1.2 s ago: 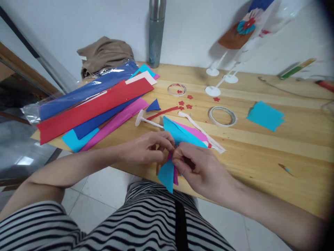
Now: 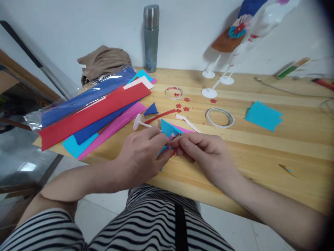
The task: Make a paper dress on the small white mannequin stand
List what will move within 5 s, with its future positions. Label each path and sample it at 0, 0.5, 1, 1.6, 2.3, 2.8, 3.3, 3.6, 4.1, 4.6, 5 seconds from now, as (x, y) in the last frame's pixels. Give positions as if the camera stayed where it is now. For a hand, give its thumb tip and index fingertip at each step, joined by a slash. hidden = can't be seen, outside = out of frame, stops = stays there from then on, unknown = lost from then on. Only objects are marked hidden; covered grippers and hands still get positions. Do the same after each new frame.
bunch of colored paper triangles on a string: (169, 147) (171, 148) (173, 142) (175, 142) (167, 141) (152, 157) (169, 163) (163, 165) (162, 164) (158, 155) (159, 154)
left hand: (169, 146)/(165, 149) (162, 140)/(162, 149) (159, 140)/(163, 138) (166, 138)/(162, 151) (155, 134)/(157, 139) (147, 142)/(146, 141) (159, 148)/(155, 148) (157, 152)/(152, 156) (154, 150)/(150, 156) (152, 150)/(150, 155) (149, 148)/(145, 156)
right hand: (174, 136)/(178, 154) (173, 147)/(165, 152) (180, 135)/(176, 138) (177, 146)/(169, 149) (190, 129)/(187, 127) (172, 144)/(164, 124) (178, 147)/(168, 141) (173, 157)/(168, 144) (179, 165)/(169, 157) (154, 177)/(143, 170) (152, 175)/(144, 169)

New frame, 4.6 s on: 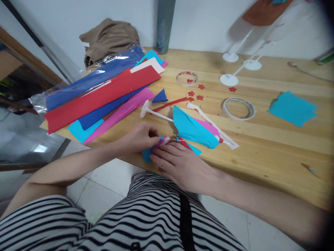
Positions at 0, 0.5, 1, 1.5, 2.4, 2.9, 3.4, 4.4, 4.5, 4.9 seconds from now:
bunch of colored paper triangles on a string: (166, 144) (167, 144) (170, 144) (167, 150) (169, 150) (170, 147) (170, 148) (172, 150) (172, 151) (175, 151)
right hand: (160, 166)/(149, 159) (158, 164)/(150, 157) (157, 164)/(150, 157) (177, 161)/(170, 157) (179, 151)/(177, 159) (176, 155)/(174, 158) (175, 159)/(176, 164) (180, 160)/(179, 165) (182, 162)/(177, 166) (203, 160)/(198, 157)

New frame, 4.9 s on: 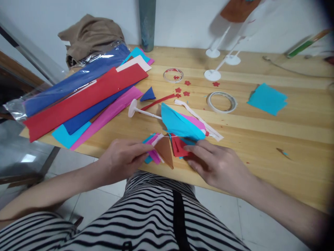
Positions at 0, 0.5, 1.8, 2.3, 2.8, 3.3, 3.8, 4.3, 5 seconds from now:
left hand: (147, 152)/(155, 151) (163, 161)/(162, 163) (156, 154)/(156, 161) (156, 156)/(156, 161) (155, 156)/(158, 163) (157, 156)/(158, 159) (158, 154)/(162, 159) (159, 156)/(163, 160) (159, 138)/(159, 143)
right hand: (191, 154)/(186, 152) (188, 147)/(186, 146) (173, 156)/(179, 160) (177, 149)/(181, 158) (178, 151)/(179, 158) (177, 153)/(179, 162) (173, 153)/(175, 157) (180, 148)/(180, 154) (179, 147)/(178, 147)

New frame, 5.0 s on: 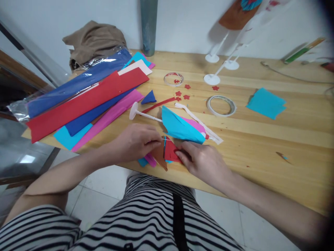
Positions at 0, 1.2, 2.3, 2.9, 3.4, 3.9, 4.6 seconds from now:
bunch of colored paper triangles on a string: (162, 152) (163, 156) (167, 155) stops
left hand: (159, 140)/(160, 145) (165, 145)/(164, 147) (159, 161)/(162, 160) (161, 163)/(165, 162) (160, 165)/(166, 162) (158, 163)/(157, 166) (162, 163)/(165, 160)
right hand: (179, 150)/(178, 150) (174, 150)/(173, 153) (170, 152)/(176, 159) (178, 154)/(186, 162) (170, 152)/(180, 157) (169, 153)/(180, 159) (176, 152)/(183, 160)

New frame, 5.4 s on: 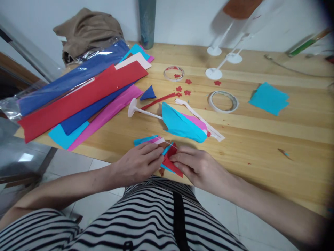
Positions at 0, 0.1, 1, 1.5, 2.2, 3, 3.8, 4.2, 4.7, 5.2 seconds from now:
white tape roll: (223, 101) (223, 101) (223, 101) (222, 100) (242, 86) (244, 100) (259, 149) (249, 146) (250, 138) (245, 150)
left hand: (162, 163)/(165, 158) (160, 162)/(165, 158) (156, 184)/(169, 164) (143, 124)/(152, 109) (220, 87)/(233, 78) (228, 93)/(217, 106) (205, 121)/(175, 127) (195, 130)/(171, 134) (207, 111)/(196, 122) (217, 110)/(205, 120)
right hand: (177, 160)/(170, 167) (177, 161)/(170, 167) (188, 157)/(178, 160) (224, 109)/(223, 114) (258, 83)/(238, 96) (227, 99)/(230, 101) (263, 129)/(243, 145) (234, 141)/(235, 147) (280, 135)/(247, 122) (270, 147)/(260, 156)

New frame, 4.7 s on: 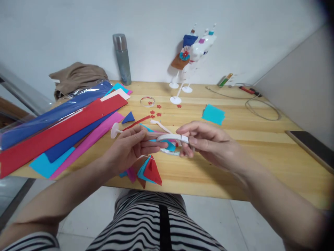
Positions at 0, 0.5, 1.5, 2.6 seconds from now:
white tape roll: (174, 143) (171, 150) (173, 136) (173, 167)
left hand: (154, 130)/(152, 137) (160, 129)/(153, 135) (148, 117)/(140, 126) (140, 163)/(133, 167)
right hand: (187, 139)/(177, 134) (185, 146)/(187, 153) (220, 127)/(188, 132) (177, 167)/(193, 184)

